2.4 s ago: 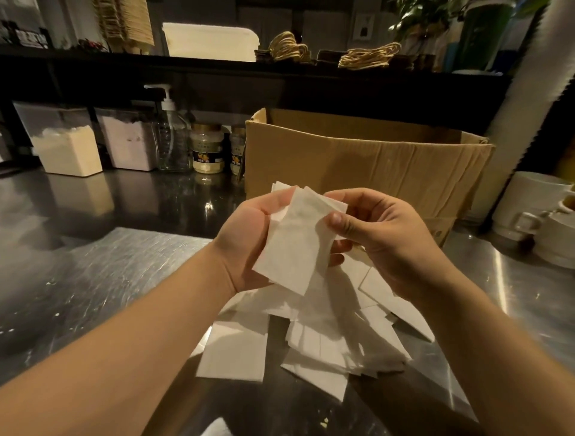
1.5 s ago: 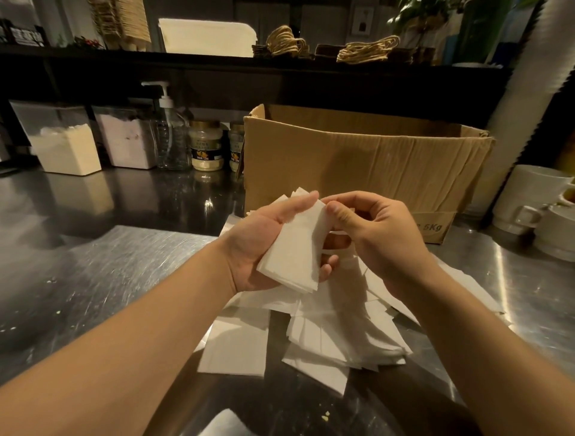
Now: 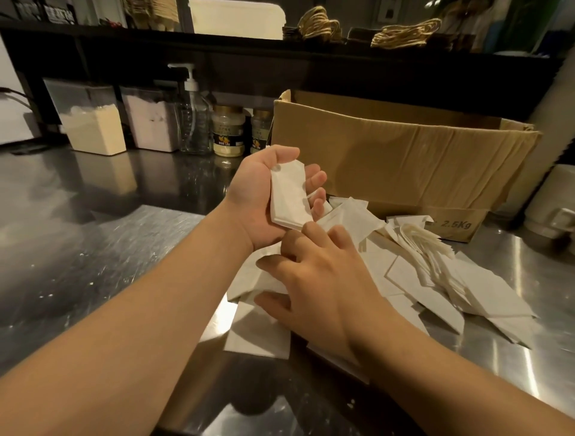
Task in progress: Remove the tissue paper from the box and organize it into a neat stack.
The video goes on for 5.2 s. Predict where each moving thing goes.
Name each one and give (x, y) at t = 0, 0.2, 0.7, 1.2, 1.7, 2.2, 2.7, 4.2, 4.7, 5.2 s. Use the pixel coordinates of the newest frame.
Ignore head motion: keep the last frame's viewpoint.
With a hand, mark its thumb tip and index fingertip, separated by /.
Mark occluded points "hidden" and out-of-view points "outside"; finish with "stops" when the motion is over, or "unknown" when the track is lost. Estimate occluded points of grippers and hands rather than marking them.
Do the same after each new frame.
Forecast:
stack of white tissues: (290, 195) (289, 193) (290, 194) (294, 186) (296, 211) (303, 228) (312, 231) (315, 237) (315, 234) (315, 224)
folded white tissue: (249, 277) (246, 278) (262, 258) (287, 237) (321, 227) (328, 229) (318, 229) (319, 236) (317, 236) hidden
left hand: (303, 156)/(321, 170) (300, 154)/(319, 168) (300, 156)/(318, 171) (308, 158)/(331, 177) (333, 176)/(353, 200) (345, 170)/(371, 203) (343, 201)/(358, 202) (343, 222)/(361, 211) (344, 208)/(360, 207) (332, 184)/(352, 192)
right hand: (257, 291)/(263, 265) (264, 277)/(260, 266) (265, 266)/(263, 269) (315, 223)/(312, 228) (353, 195)/(348, 214) (357, 190)/(350, 204) (335, 200)/(351, 173) (344, 198)/(346, 197) (336, 210)/(344, 161) (306, 248)/(325, 179)

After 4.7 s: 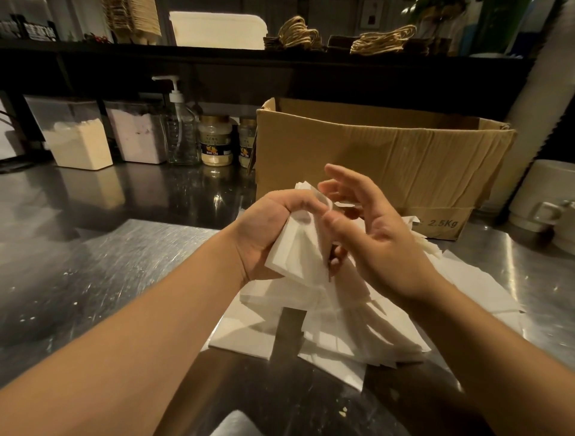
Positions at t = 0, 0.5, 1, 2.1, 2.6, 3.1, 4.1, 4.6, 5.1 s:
stack of white tissues: (301, 241) (301, 231) (280, 212) (278, 211) (278, 211) (273, 210) (279, 209) (280, 228) (287, 248)
folded white tissue: hidden hidden (269, 285) (269, 285) (269, 285) (269, 285) (298, 269) (312, 243) (336, 232)
left hand: (328, 214)/(345, 212) (315, 191)/(336, 197) (297, 175)/(313, 180) (289, 172)/(303, 184) (283, 170)/(298, 185) (278, 170)/(296, 184) (295, 171)/(314, 185) (322, 193)/(342, 208) (324, 233)/(345, 219)
right hand: (319, 217)/(325, 168) (291, 256)/(308, 186) (278, 281)/(289, 256) (293, 304)/(272, 272) (318, 301)/(282, 270) (314, 323)/(276, 267) (325, 249)/(315, 250) (337, 207)/(326, 203) (349, 187)/(333, 204)

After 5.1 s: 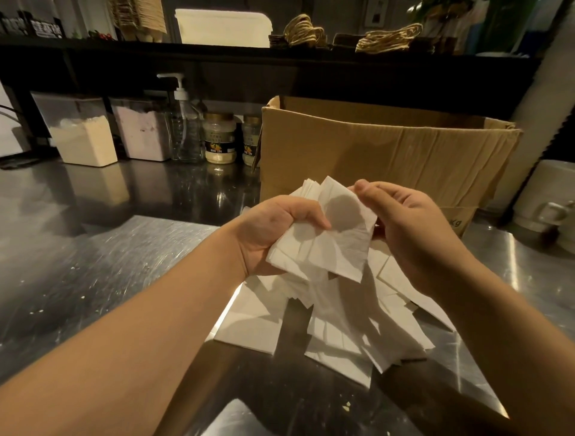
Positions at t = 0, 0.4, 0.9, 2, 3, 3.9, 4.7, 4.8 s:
stack of white tissues: (292, 245) (289, 244) (299, 246) (284, 210) (283, 202) (312, 238) (302, 225) (303, 227)
folded white tissue: (341, 229) (321, 233) (317, 235) hidden hidden hidden hidden hidden
folded white tissue: (252, 322) (252, 322) (252, 322) (252, 322) (307, 254) (318, 238) hidden hidden
left hand: (329, 231)/(349, 217) (327, 177)/(348, 210) (332, 177)/(355, 213) (296, 170)/(309, 183) (314, 178)/(329, 192) (339, 205)/(354, 210) (322, 193)/(326, 199) (321, 193)/(327, 199)
right hand: (354, 184)/(338, 201) (347, 206)/(347, 215) (347, 200)/(342, 202) (274, 347)/(262, 310) (328, 227)/(321, 233) (301, 283)/(325, 165) (311, 347)/(315, 314) (321, 366)/(316, 316)

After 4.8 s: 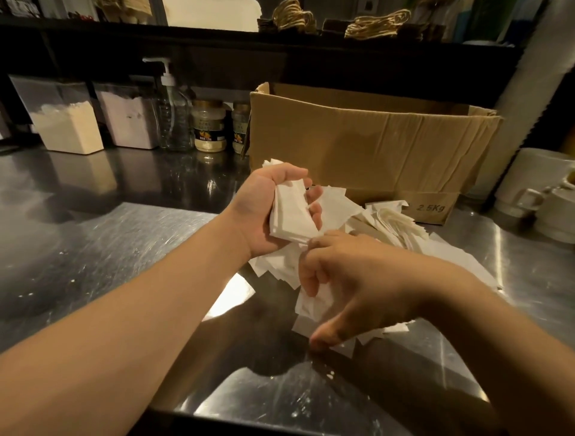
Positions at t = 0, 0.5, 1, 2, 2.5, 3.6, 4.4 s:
folded white tissue: hidden hidden hidden (326, 310) (322, 311) (353, 253) (340, 259)
right hand: (307, 339)/(303, 294) (314, 329)/(305, 300) (326, 333)/(315, 305) (321, 305)/(314, 303) (322, 321)/(314, 304) (361, 215)/(363, 224) (359, 233)/(344, 228)

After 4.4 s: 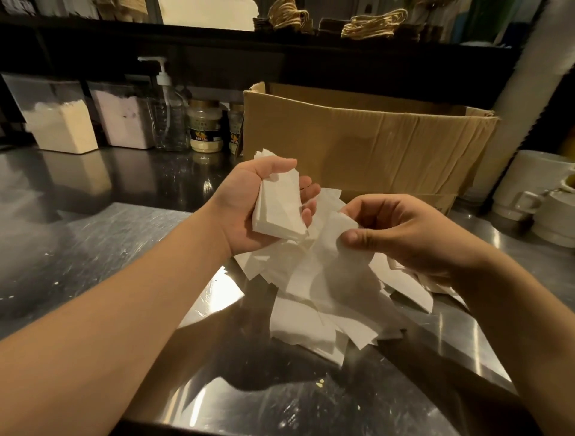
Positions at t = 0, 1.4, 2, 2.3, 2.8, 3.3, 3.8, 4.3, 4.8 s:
stack of white tissues: (279, 203) (308, 232) (303, 208) (306, 218) (317, 246) (318, 243) (311, 226) (307, 223) (291, 211)
folded white tissue: (331, 263) (311, 233) hidden hidden hidden hidden hidden hidden hidden
left hand: (299, 169)/(313, 183) (332, 198)/(349, 202) (322, 173)/(317, 160) (329, 188)/(332, 175) (342, 222)/(355, 211) (342, 219)/(353, 208) (325, 186)/(342, 196) (329, 184)/(342, 197) (308, 173)/(318, 181)
right hand: (351, 235)/(335, 230) (308, 284)/(320, 164) (303, 243)/(326, 207) (302, 271)/(323, 183) (302, 299)/(319, 160) (303, 293)/(323, 158) (306, 269)/(323, 190) (309, 252)/(312, 228) (311, 311)/(299, 284)

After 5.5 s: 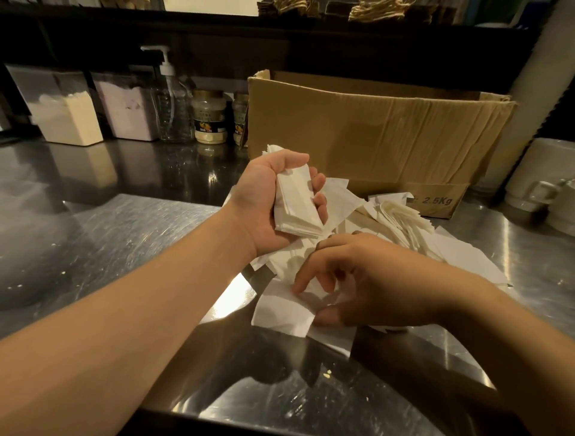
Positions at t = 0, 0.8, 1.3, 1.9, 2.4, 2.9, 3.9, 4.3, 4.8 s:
stack of white tissues: (296, 200) (298, 190) (308, 238) (310, 225) (318, 239) (311, 216) (305, 212) (305, 206) (294, 220)
folded white tissue: (287, 307) (341, 206) (330, 207) (318, 208) (323, 232) (315, 215) hidden hidden hidden
folded white tissue: hidden hidden hidden hidden hidden hidden (384, 301) (335, 274) (324, 221)
left hand: (313, 163)/(323, 171) (321, 168)/(336, 177) (338, 153)/(362, 189) (335, 154)/(354, 196) (351, 184)/(375, 215) (339, 170)/(357, 197) (329, 169)/(345, 190) (326, 177)/(341, 182) (330, 171)/(360, 182)
right hand: (312, 317)/(290, 288) (349, 215)/(337, 211) (343, 202)/(337, 217) (361, 183)/(359, 179) (360, 187)/(353, 188) (370, 180)/(363, 180) (364, 307)/(359, 281) (369, 278)/(347, 268) (361, 195)/(345, 190)

